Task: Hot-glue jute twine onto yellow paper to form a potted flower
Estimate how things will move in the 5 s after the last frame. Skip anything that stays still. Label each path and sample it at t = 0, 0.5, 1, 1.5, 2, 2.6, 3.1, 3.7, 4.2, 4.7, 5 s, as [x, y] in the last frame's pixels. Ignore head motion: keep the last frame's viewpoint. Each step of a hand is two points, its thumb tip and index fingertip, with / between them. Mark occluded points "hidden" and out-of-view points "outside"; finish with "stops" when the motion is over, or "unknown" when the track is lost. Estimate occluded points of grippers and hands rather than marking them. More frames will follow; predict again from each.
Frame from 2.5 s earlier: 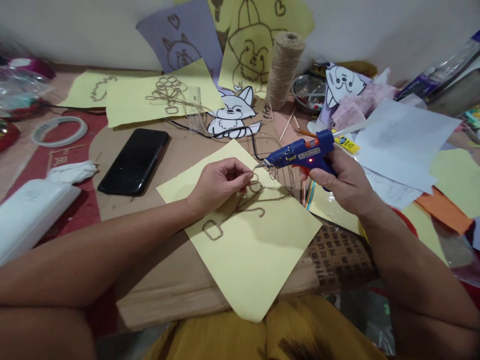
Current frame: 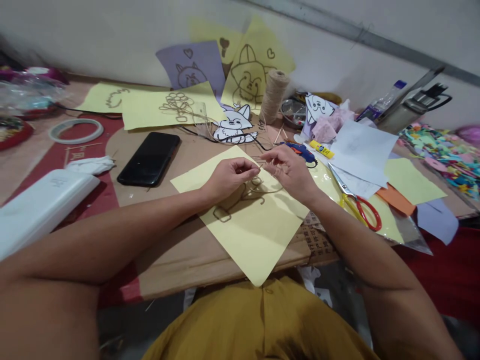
yellow paper sheet with twine flower outline: [244, 210] [244, 210] [244, 210] [244, 210] [244, 210] [242, 207] [237, 199] stops
jute twine strand: [259, 172] [259, 172] [259, 176] [256, 173] [259, 182] [257, 177] [258, 176] [260, 180] stops
wooden toothpick: hidden hidden [255, 159] [257, 166] [277, 153] [270, 173] [277, 166] [271, 174] [268, 178] [266, 180] [265, 181]
left hand: [264, 172]/[258, 174] [266, 173]/[262, 172] [264, 168]/[258, 157] [258, 160]/[251, 160] [262, 175]/[259, 178] [260, 202]/[257, 173] [259, 184]/[257, 169] [260, 194]/[259, 188] stops
right hand: [260, 166]/[260, 162] [260, 161]/[270, 170] [262, 157]/[269, 161] [259, 171]/[258, 171] [281, 155]/[280, 160] [274, 170]/[276, 177] [282, 165]/[279, 169] [272, 173]/[273, 176] [271, 175]/[270, 178] [270, 177]/[270, 182] [270, 178]/[270, 184]

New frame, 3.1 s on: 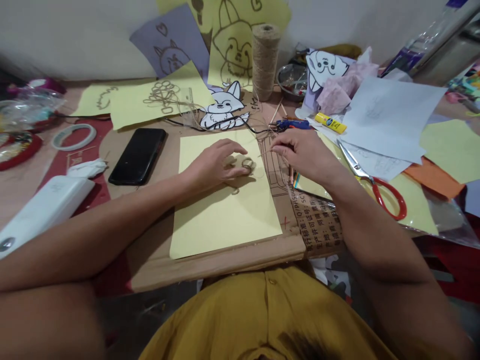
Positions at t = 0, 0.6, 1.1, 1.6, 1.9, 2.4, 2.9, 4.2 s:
wooden toothpick: [265, 152] [259, 162] [258, 166] [257, 168] [256, 170] [255, 171] [254, 173] [258, 176]
left hand: [248, 174]/[247, 157] [249, 185]/[249, 178] [249, 186]/[251, 179] [248, 185]/[250, 177] [249, 184]/[249, 177] [248, 183]/[249, 177] [248, 183]/[248, 176] [243, 179]/[252, 176]
right hand: [272, 149]/[268, 155] [261, 160]/[262, 163] [261, 163]/[260, 166] [261, 165]/[261, 170] [261, 166]/[261, 172] [261, 168]/[261, 174] [258, 172]/[261, 178] [263, 174]/[258, 172]

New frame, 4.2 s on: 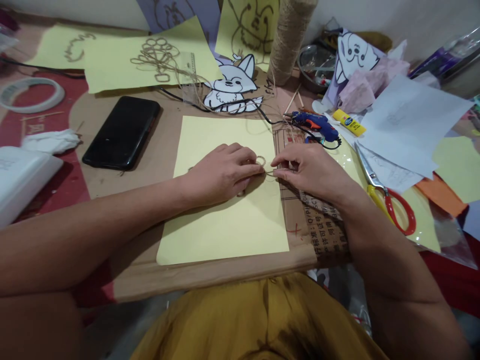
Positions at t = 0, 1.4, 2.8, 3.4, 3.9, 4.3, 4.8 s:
left hand: [252, 175]/[261, 172] [254, 175]/[263, 168] [256, 214]/[239, 211] [254, 175]/[248, 177] stops
right hand: [275, 171]/[270, 169] [277, 170]/[272, 173] [272, 178]/[261, 174] [273, 178]/[263, 177] [274, 179]/[267, 175] [271, 179]/[260, 175] [275, 172]/[273, 176]

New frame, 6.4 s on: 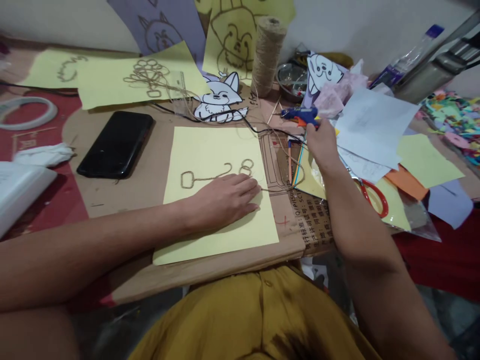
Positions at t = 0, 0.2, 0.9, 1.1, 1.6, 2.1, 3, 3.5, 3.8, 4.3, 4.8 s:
blue hot glue gun: [304, 116] [322, 93] [284, 130] [289, 136] [282, 150] stops
right hand: [310, 125]/[310, 122] [312, 122]/[315, 112] [288, 147]/[285, 140] [293, 154]/[295, 150] [285, 164]/[289, 161] [284, 165]/[283, 154] [281, 166]/[282, 157] stops

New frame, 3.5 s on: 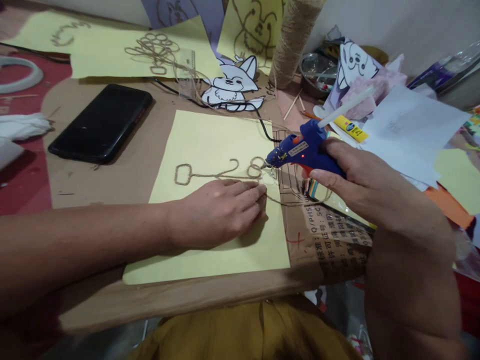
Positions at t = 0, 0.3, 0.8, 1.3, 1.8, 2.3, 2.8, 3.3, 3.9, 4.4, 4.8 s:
blue hot glue gun: [304, 150] [304, 149] [305, 149] [304, 149] [305, 148] [304, 149] [305, 149] [306, 148] [308, 147] [311, 145] [315, 145]
right hand: [306, 169]/[305, 162] [305, 169]/[304, 161] [307, 169]/[305, 160] [305, 169]/[302, 159] [309, 170]/[307, 162] [306, 170]/[304, 161] [307, 170]/[306, 162] [309, 169]/[306, 162] [310, 167]/[316, 166] [313, 166]/[326, 169] [318, 167]/[327, 168]

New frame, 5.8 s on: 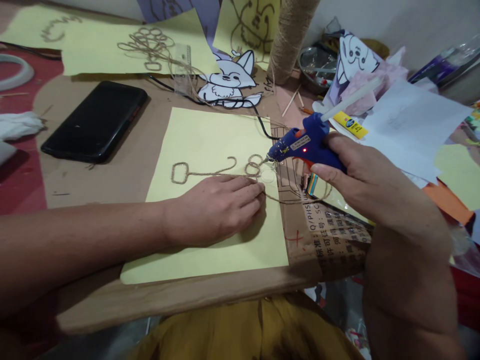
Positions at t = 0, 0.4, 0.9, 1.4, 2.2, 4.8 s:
blue hot glue gun: [305, 143] [306, 142] [307, 142] [307, 142] [309, 142] [322, 129]
right hand: [309, 164]/[306, 154] [309, 164]/[308, 156] [310, 163]/[310, 159] [310, 164]/[309, 156] [312, 162]/[314, 159] [320, 154]/[323, 147]

